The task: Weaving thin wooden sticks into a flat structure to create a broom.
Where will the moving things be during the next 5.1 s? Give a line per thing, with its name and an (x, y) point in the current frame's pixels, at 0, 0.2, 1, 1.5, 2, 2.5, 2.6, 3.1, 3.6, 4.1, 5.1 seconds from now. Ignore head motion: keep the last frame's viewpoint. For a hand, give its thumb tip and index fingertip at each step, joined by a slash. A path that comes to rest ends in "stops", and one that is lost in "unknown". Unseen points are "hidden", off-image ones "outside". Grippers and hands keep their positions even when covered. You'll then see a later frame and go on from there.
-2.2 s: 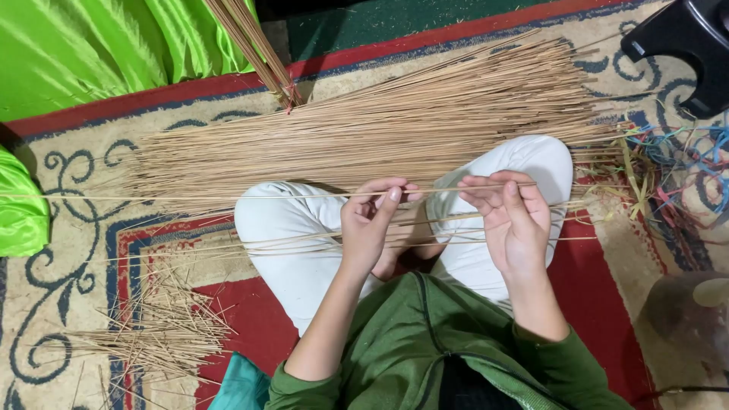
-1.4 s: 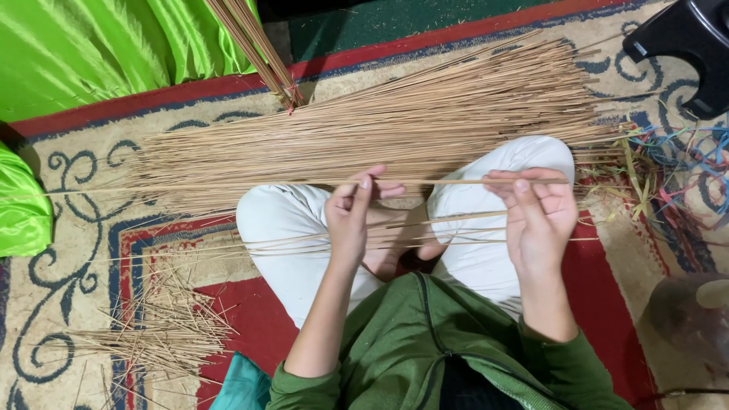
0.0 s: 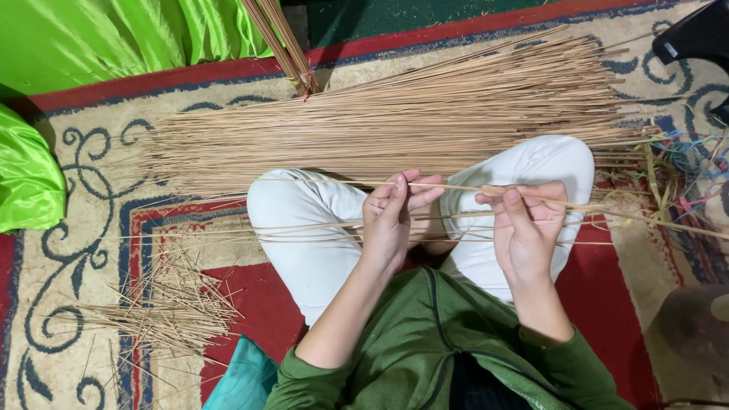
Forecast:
thin wooden stick: (465, 188) (463, 183) (459, 169) (462, 167) (456, 183) (432, 170) (429, 173) (441, 172) (402, 194) (383, 222) hidden
left hand: (401, 178)/(419, 170) (401, 172)/(419, 165) (340, 155)/(363, 154) (335, 163)/(357, 159) (406, 175)/(412, 180) (327, 168)/(261, 185) (332, 171)/(257, 190) (361, 174)/(360, 168) (348, 199)/(349, 193) (406, 232)/(409, 225) (386, 139)/(388, 130)
right hand: (512, 190)/(523, 191) (523, 182)/(533, 184) (550, 178)/(560, 179) (548, 181)/(562, 181) (506, 183)/(515, 181) (567, 173)/(597, 176) (566, 173)/(612, 185) (506, 179)/(508, 173) (512, 199)/(511, 199) (483, 227)/(482, 225) (462, 121)/(465, 121)

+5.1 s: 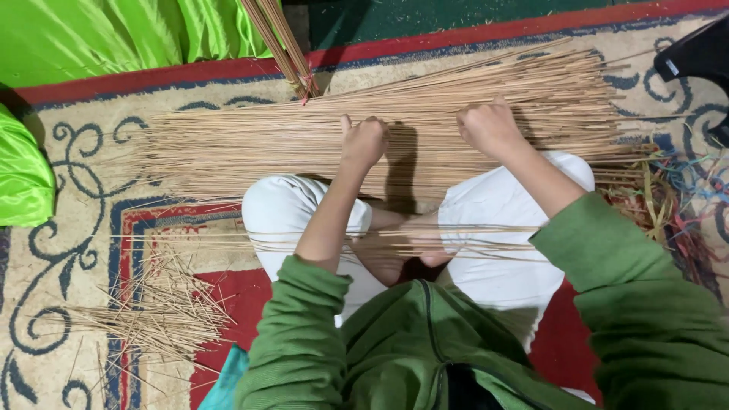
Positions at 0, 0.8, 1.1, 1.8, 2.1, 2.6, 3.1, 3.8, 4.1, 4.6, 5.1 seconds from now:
thin wooden stick: hidden hidden (401, 123) (414, 154) (395, 172) (317, 184) (300, 185) (297, 189) (296, 188) (297, 199) (288, 205)
left hand: (385, 147)/(388, 138) (380, 147)/(379, 144) (384, 129)/(379, 130) (379, 158)/(374, 145) (364, 174)/(371, 168) (384, 186)/(403, 178) (382, 189)/(413, 185) (374, 189)/(397, 177) (383, 188)/(403, 185) (400, 191)/(414, 189) (399, 193)/(415, 191)
right hand: (462, 132)/(465, 131) (456, 139)/(451, 149) (463, 127)/(459, 134) (528, 162)/(530, 158) (603, 177)/(637, 185) (540, 195)/(529, 192) (535, 203)/(515, 195) (541, 204)/(522, 189) (544, 206)/(536, 194) (548, 200)/(542, 199) (535, 202)/(531, 205)

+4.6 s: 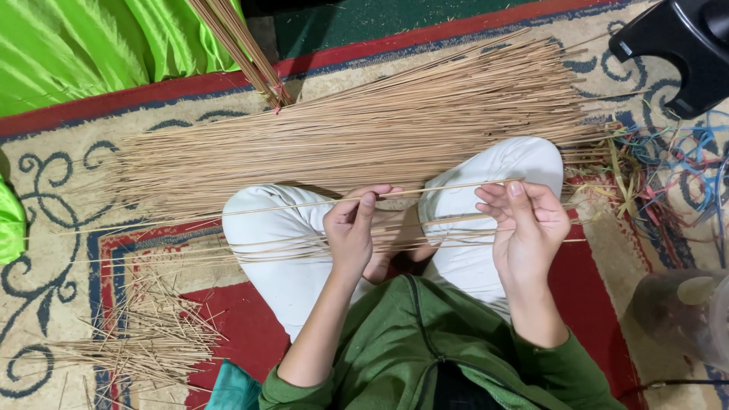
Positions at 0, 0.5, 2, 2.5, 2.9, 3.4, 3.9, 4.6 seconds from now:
right hand: (516, 185)/(511, 185) (505, 188)/(501, 192) (516, 193)/(501, 185) (517, 194)/(504, 189) (513, 197)/(503, 191) (517, 192)/(509, 185) (515, 187)/(510, 192) (506, 185)/(496, 183)

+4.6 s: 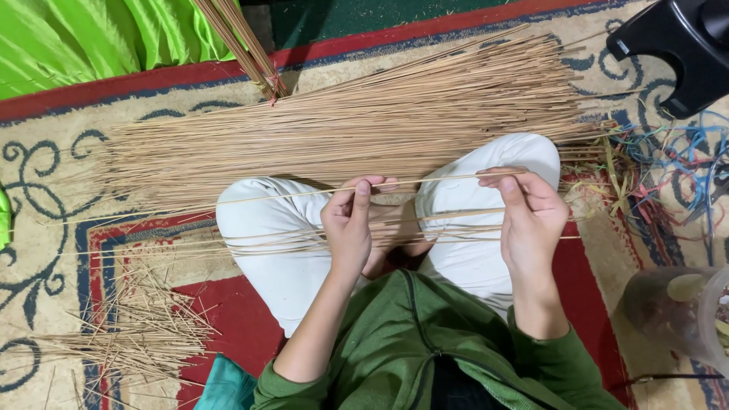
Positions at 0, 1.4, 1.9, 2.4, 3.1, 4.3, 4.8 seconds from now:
right hand: (506, 179)/(496, 177) (514, 192)/(510, 181) (507, 191)/(507, 184) (508, 190)/(501, 181) (493, 192)/(496, 189) (485, 190)/(481, 193) (450, 206)/(445, 214)

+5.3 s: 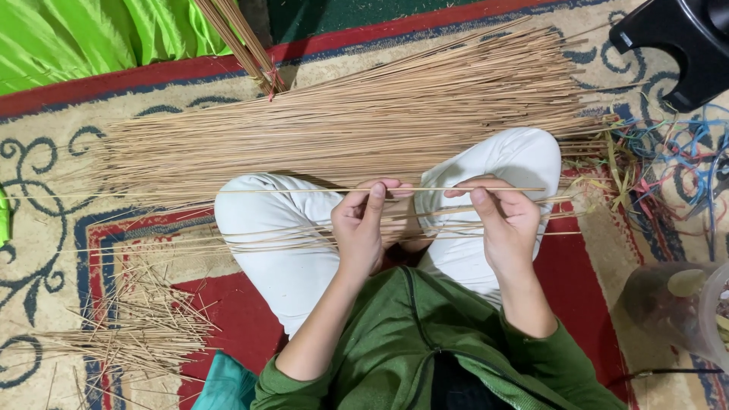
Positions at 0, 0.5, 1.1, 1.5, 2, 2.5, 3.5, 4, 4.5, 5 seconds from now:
thin wooden stick: (278, 190) (276, 192) (271, 195) (273, 197) (272, 198) (273, 193) (260, 202) (258, 206) (251, 220) (251, 218)
left hand: (378, 183)/(394, 183) (376, 183)/(392, 183) (382, 185)/(394, 188) (382, 184)/(394, 188) (381, 184)/(393, 189) (364, 182)/(378, 189) (388, 186)/(391, 179) (396, 190)/(397, 182) (402, 194)/(406, 189) (399, 192)/(402, 186)
right hand: (475, 190)/(461, 187) (466, 198)/(462, 193) (463, 197)/(465, 194) (452, 196)/(437, 196) (474, 189)/(472, 189) (491, 185)/(488, 168) (495, 185)/(480, 184) (485, 191)/(483, 187) (493, 184)/(488, 187) (488, 185)/(485, 188)

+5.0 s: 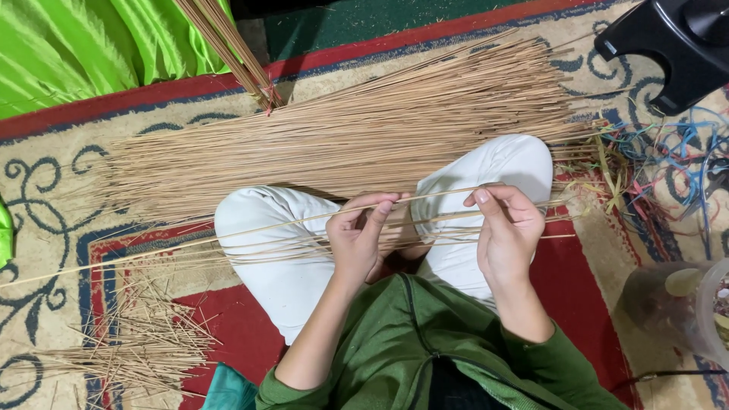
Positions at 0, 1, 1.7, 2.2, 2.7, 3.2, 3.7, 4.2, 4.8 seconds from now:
right hand: (480, 192)/(477, 195) (463, 200)/(443, 200) (470, 194)/(465, 198) (449, 204)/(448, 205) (460, 200)/(447, 169) (454, 201)/(445, 207) (431, 229)/(434, 241) (489, 186)/(468, 186) (479, 194)/(470, 186)

